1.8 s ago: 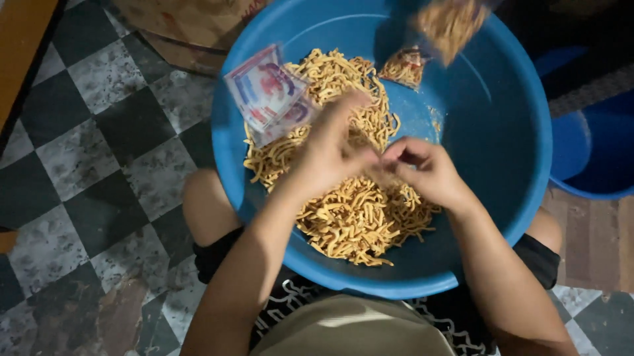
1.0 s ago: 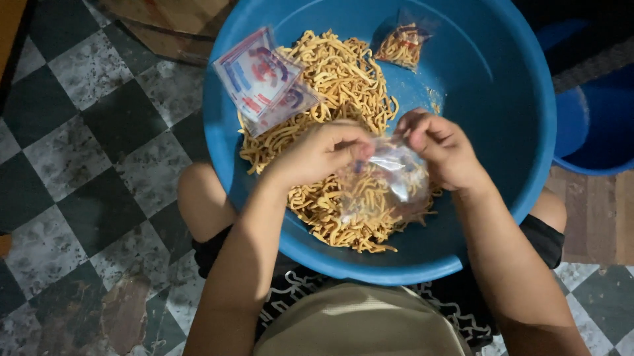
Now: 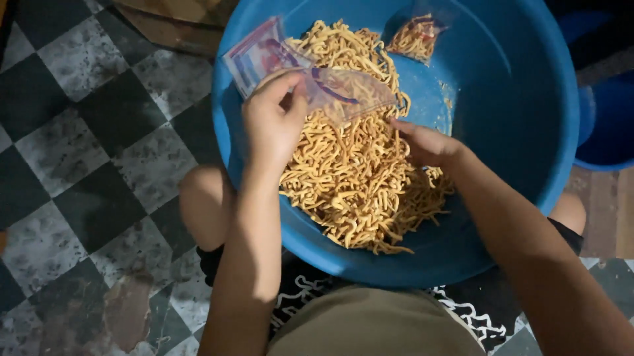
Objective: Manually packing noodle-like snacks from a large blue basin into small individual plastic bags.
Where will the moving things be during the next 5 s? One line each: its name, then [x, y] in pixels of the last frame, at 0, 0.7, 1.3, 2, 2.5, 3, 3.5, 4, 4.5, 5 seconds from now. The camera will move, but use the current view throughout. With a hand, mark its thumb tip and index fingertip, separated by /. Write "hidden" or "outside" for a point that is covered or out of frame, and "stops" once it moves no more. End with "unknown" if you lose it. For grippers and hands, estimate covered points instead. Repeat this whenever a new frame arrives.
clear printed plastic snack bag: [345, 93] [350, 97] [347, 99] [353, 99] [355, 103] [334, 103] [334, 106] [335, 107] [339, 104] [352, 124]
handful of yellow noodle snacks: hidden hidden hidden hidden hidden hidden hidden [357, 168] [356, 169] [464, 145]
left hand: [301, 93]/[302, 79] [307, 90]/[311, 81] [309, 90]/[313, 81] [313, 90]/[317, 82] [313, 95]/[316, 84] [297, 98]/[311, 84] [296, 100]/[314, 85] [297, 104]/[318, 88] [301, 107]/[317, 88] [322, 129]/[346, 104]
right hand: [395, 121]/[387, 126] [385, 134]/[380, 140] [374, 133]/[370, 138] [377, 134]/[368, 147] [362, 145]/[362, 145] [347, 172]/[347, 156] [349, 193]/[347, 170] [340, 197]/[345, 157] [353, 199]/[365, 189] [451, 176]/[434, 116]

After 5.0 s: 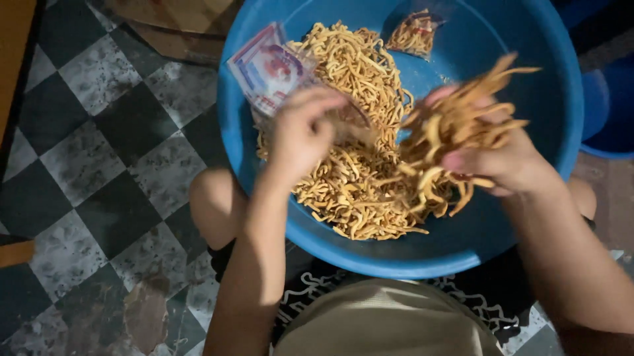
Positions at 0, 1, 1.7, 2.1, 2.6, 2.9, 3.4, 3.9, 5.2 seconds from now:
clear printed plastic snack bag: [349, 121] [398, 174] [404, 173] [402, 178] [409, 170] [399, 173] [408, 173] [400, 176] [385, 170]
handful of yellow noodle snacks: [458, 133] [483, 153] [490, 161] [455, 163] [496, 147] [430, 162] [451, 184] [449, 158] hidden
left hand: [320, 127]/[341, 101] [381, 176]/[400, 137] [395, 183]/[404, 158] [398, 191]/[411, 160] [393, 187]/[401, 155] [402, 187]/[396, 160] [387, 184]/[397, 140] [398, 189]/[410, 158] [378, 166]/[374, 165]
right hand: [447, 165]/[427, 106] [427, 176]/[471, 117] [437, 166]/[462, 137] [405, 158]/[448, 132] [456, 132]/[481, 127] [386, 157]/[406, 134] [450, 161]/[449, 160] [411, 166]/[411, 147] [394, 176]/[403, 178]

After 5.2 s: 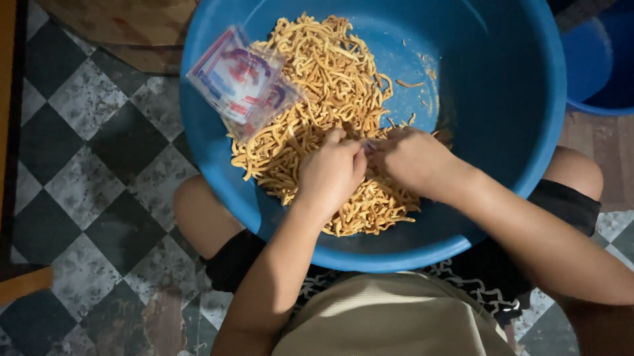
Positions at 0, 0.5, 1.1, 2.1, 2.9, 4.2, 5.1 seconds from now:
clear printed plastic snack bag: [371, 158] [373, 154] [330, 78] [336, 91] [347, 103] [365, 130] [362, 123]
handful of yellow noodle snacks: hidden hidden hidden [369, 152] [426, 144] [413, 151] hidden
left hand: [362, 155]/[359, 154] [362, 142]/[359, 140] [304, 86]/[318, 57] [315, 98]/[327, 66] [334, 111]/[342, 76] [349, 138]/[359, 100] [349, 137]/[359, 102]
right hand: [380, 163]/[390, 164] [383, 149]/[391, 151] [373, 113]/[378, 112] [367, 178]/[361, 158] [423, 125]/[396, 113] [404, 157]/[392, 133] [375, 125]/[374, 117]

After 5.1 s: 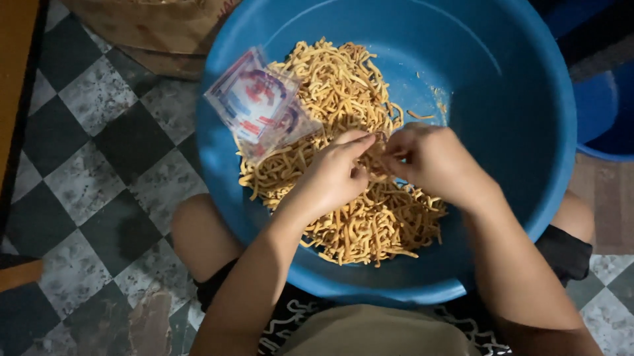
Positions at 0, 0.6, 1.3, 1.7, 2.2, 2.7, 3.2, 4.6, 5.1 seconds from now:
clear printed plastic snack bag: [376, 160] [380, 160] [371, 162] [369, 164] [374, 162] [377, 155] [396, 114] [366, 127] [403, 119]
left hand: [362, 173]/[375, 139] [360, 174]/[370, 139] [364, 167]/[368, 141] [356, 163]/[364, 140] [356, 163]/[367, 139] [353, 155]/[365, 132] [364, 108]/[319, 67] [347, 148]/[377, 83] [368, 134]/[364, 83]
right hand: [389, 163]/[388, 155] [388, 181]/[387, 157] [375, 170]/[382, 157] [371, 166]/[381, 157] [378, 162]/[386, 152] [381, 196]/[391, 157] [421, 104]/[420, 120] [576, 122]/[558, 112] [434, 111]/[441, 103]

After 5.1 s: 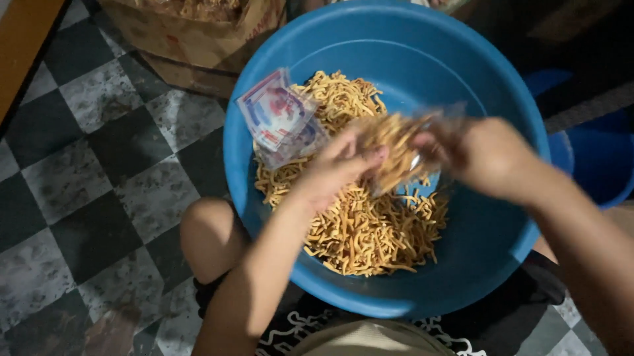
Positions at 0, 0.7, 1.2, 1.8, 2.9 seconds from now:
clear printed plastic snack bag: [404, 148] [436, 119] [439, 114] [445, 106] [445, 106]
clear printed plastic snack bag: hidden [293, 133] [301, 115] [368, 185] [338, 135]
left hand: [377, 155]/[374, 115] [286, 151]/[281, 145] [303, 127]/[290, 118] [387, 179]/[377, 142] [308, 131]/[308, 131]
right hand: [430, 145]/[435, 140] [436, 109]/[452, 105] [381, 111]/[381, 61] [376, 176]/[381, 176] [388, 113]/[389, 109]

